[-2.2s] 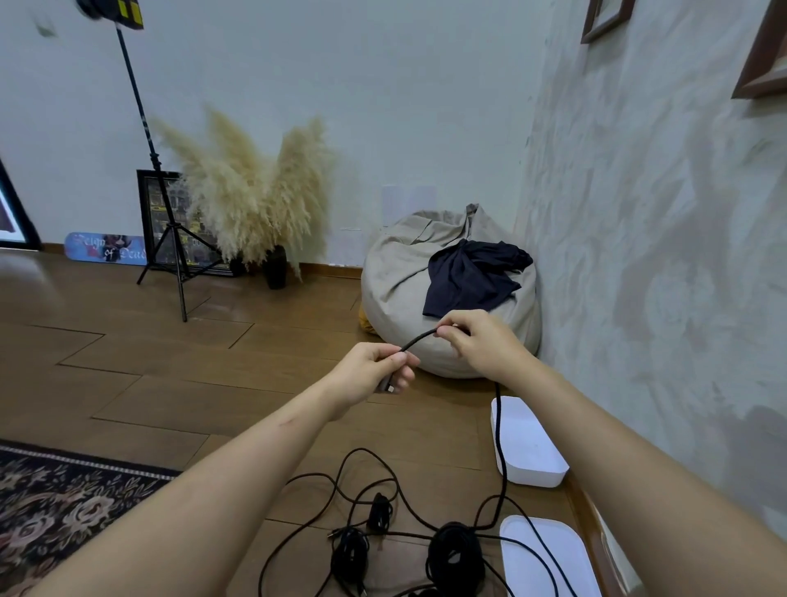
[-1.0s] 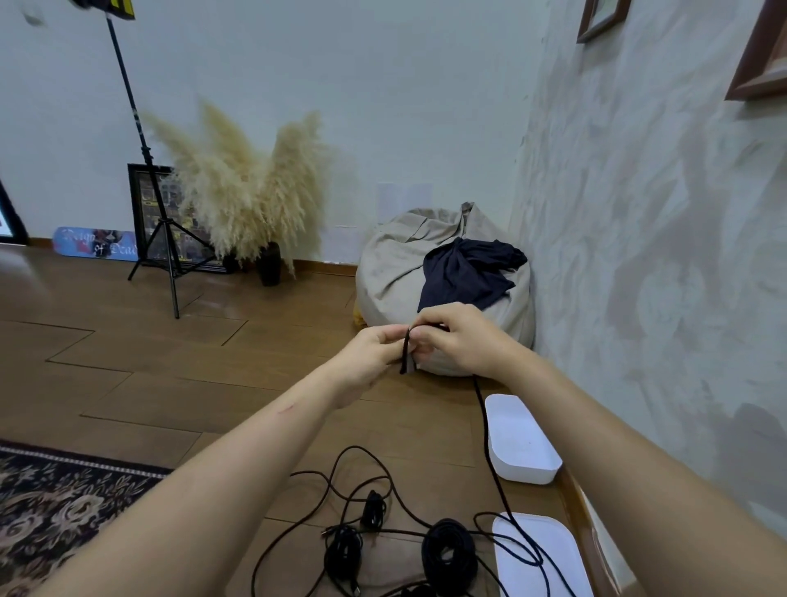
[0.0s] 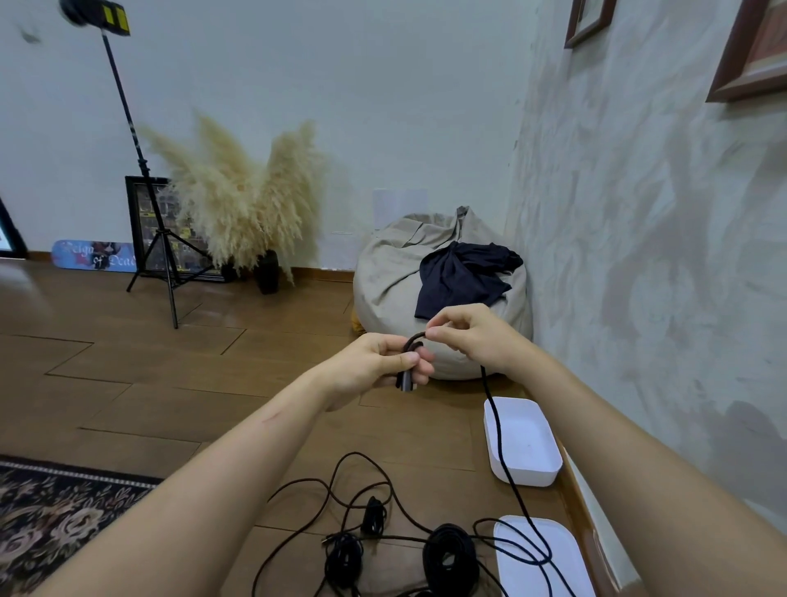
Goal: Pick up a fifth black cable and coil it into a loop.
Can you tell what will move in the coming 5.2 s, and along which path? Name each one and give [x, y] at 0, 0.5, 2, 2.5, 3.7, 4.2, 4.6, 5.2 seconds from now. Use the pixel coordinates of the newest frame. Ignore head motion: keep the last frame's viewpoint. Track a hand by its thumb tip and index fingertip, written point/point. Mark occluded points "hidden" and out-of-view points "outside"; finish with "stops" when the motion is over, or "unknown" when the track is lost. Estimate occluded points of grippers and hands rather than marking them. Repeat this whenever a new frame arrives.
long black cable: [409, 348] [412, 340] [399, 356] [407, 360] [419, 329] [391, 323] [414, 348] [421, 341]
left hand: [415, 355]/[430, 355] [417, 352]/[431, 347] [410, 346]/[424, 351] [412, 351]/[433, 354] [421, 320]/[435, 315] [395, 331]/[408, 334] [424, 349]/[440, 357] [423, 349]/[439, 359]
right hand: [426, 329]/[425, 335] [433, 323]/[431, 326] [414, 348]/[405, 358] [418, 340]/[414, 346] [421, 334]/[406, 333] [399, 354]/[395, 365] [420, 334]/[420, 342] [430, 321]/[433, 324]

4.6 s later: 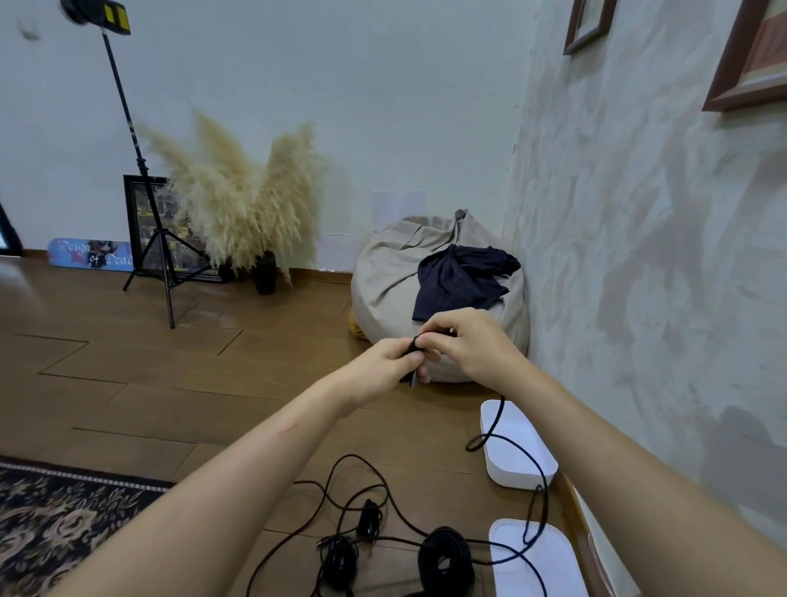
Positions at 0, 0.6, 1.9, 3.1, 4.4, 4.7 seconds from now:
long black cable: [412, 351] [419, 344] [415, 343] [403, 326] [415, 336] [394, 320]
left hand: [422, 352]/[437, 360] [421, 352]/[437, 362] [422, 337]/[439, 351] [414, 319]/[423, 320] [417, 336]/[427, 357] [393, 322]/[405, 341]
right hand: [418, 337]/[418, 346] [428, 325]/[431, 327] [425, 321]/[422, 328] [414, 342]/[397, 340] [427, 324]/[433, 335] [445, 300]/[433, 304]

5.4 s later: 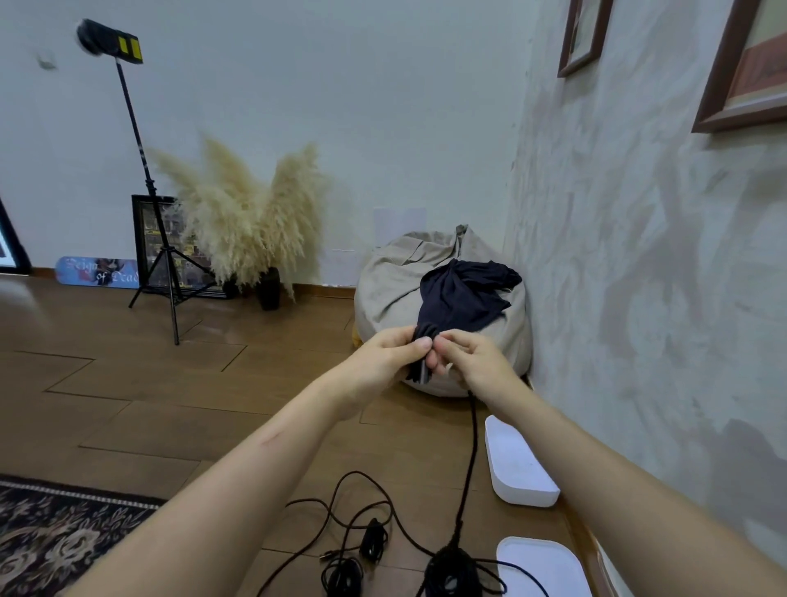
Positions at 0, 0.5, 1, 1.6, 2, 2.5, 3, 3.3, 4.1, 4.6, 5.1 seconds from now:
long black cable: [424, 337] [375, 329] [415, 344] [379, 330] [385, 335] [417, 345] [429, 339] [392, 318] [406, 348] [400, 361] [383, 350]
left hand: [432, 342]/[441, 352] [382, 327]/[394, 329] [420, 333]/[430, 361] [387, 332]/[383, 353] [389, 335]/[396, 358] [427, 346]/[432, 360] [436, 329]/[449, 344] [394, 303]/[406, 306] [414, 354]/[414, 368] [411, 370]/[397, 380] [393, 349]/[377, 370]
right hand: [438, 337]/[428, 348] [380, 398]/[374, 408] [423, 333]/[433, 339] [449, 336]/[452, 346] [438, 328]/[436, 333] [447, 297]/[441, 302] [439, 319]/[431, 329] [405, 358]/[390, 366] [422, 371]/[419, 384] [422, 368]/[418, 369] [447, 358]/[443, 358]

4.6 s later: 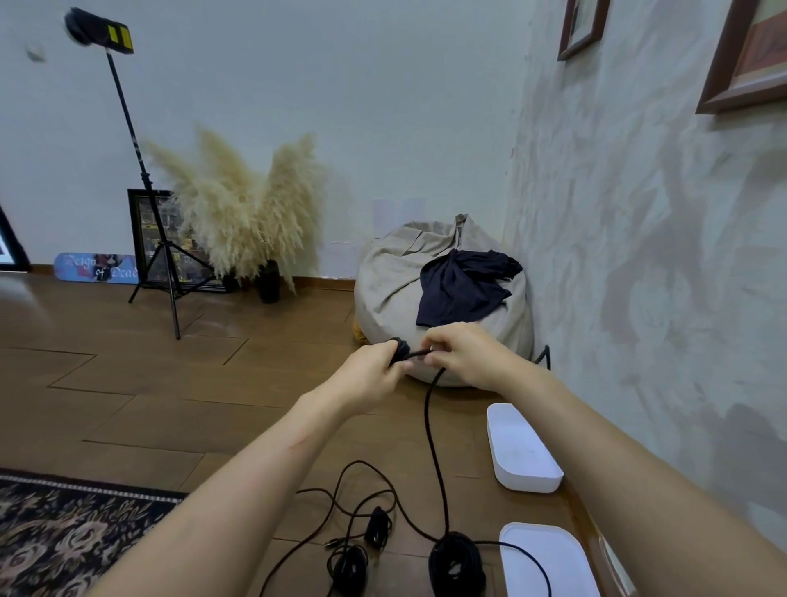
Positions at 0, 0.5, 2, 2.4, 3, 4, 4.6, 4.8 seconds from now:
long black cable: [401, 351] [383, 340] [361, 189] [375, 317] [382, 327] [356, 323] [395, 339] [407, 338]
left hand: [412, 360]/[399, 370] [394, 339]/[378, 360] [375, 184]/[382, 202] [386, 313]/[384, 332] [393, 321]/[394, 341] [368, 319]/[370, 336] [407, 338]/[407, 354] [421, 341]/[422, 351]
right hand: [423, 358]/[419, 359] [448, 347]/[444, 347] [431, 176]/[407, 181] [412, 326]/[418, 325] [493, 359]/[468, 354] [436, 360]/[438, 367] [422, 320]/[418, 331] [426, 315]/[422, 326]

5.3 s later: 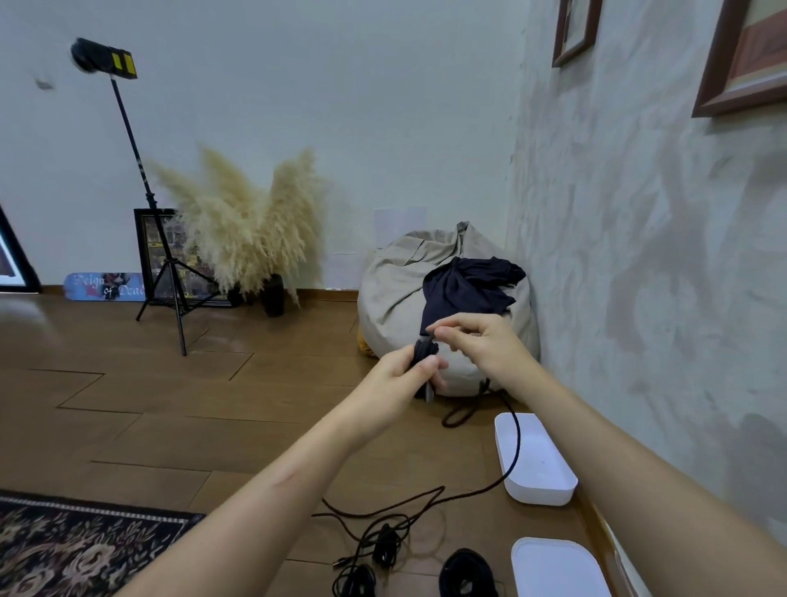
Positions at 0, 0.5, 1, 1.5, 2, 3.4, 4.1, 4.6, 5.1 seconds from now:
long black cable: [424, 353] [392, 328] [398, 360] [401, 366] [395, 359] [388, 337] [371, 288] [268, 160] [375, 321]
left hand: [434, 355]/[444, 370] [400, 321]/[410, 318] [409, 362]/[405, 380] [410, 362]/[406, 385] [404, 354]/[398, 379] [395, 333]/[390, 357] [379, 284]/[366, 310] [282, 153]/[287, 181] [382, 317]/[391, 337]
right hand: [435, 329]/[427, 328] [396, 377]/[386, 390] [421, 378]/[418, 392] [416, 360]/[427, 348] [421, 355]/[439, 321] [414, 343]/[422, 351] [432, 312]/[406, 299] [470, 250]/[452, 252] [410, 311]/[410, 321]

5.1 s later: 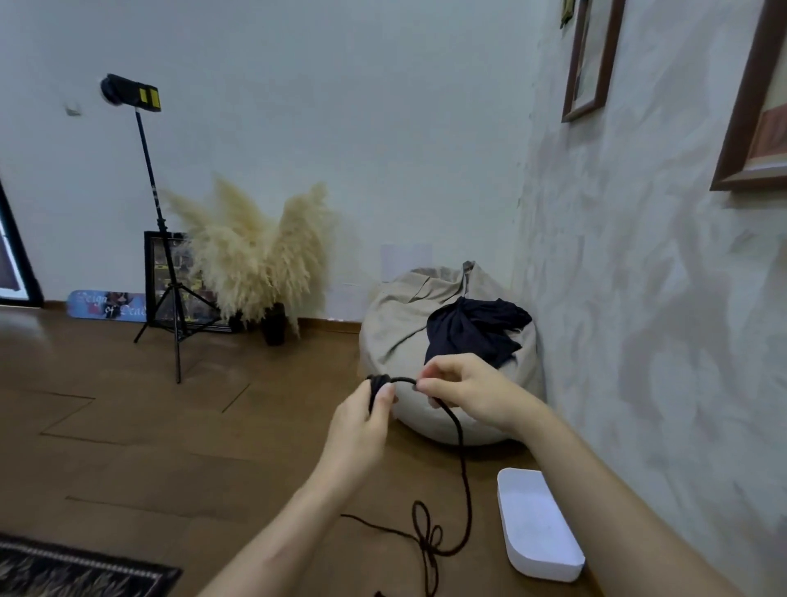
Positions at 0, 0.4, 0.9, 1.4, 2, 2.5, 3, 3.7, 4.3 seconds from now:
long black cable: [378, 388] [408, 399] [435, 405] [388, 381] [406, 414] [400, 437] [393, 434] [421, 441] [421, 431]
left hand: [385, 383]/[394, 405] [418, 401]/[430, 409] [439, 414]/[457, 421] [401, 381]/[408, 373] [419, 421]/[421, 430] [416, 444]/[407, 456] [409, 437]/[393, 453] [432, 444]/[437, 458] [429, 416]/[443, 430]
right hand: [416, 381]/[415, 390] [434, 367]/[432, 376] [447, 377]/[439, 378] [398, 425]/[389, 445] [428, 440]/[422, 445] [412, 444]/[431, 438] [422, 436]/[440, 434] [439, 402]/[438, 416] [426, 416]/[417, 433]

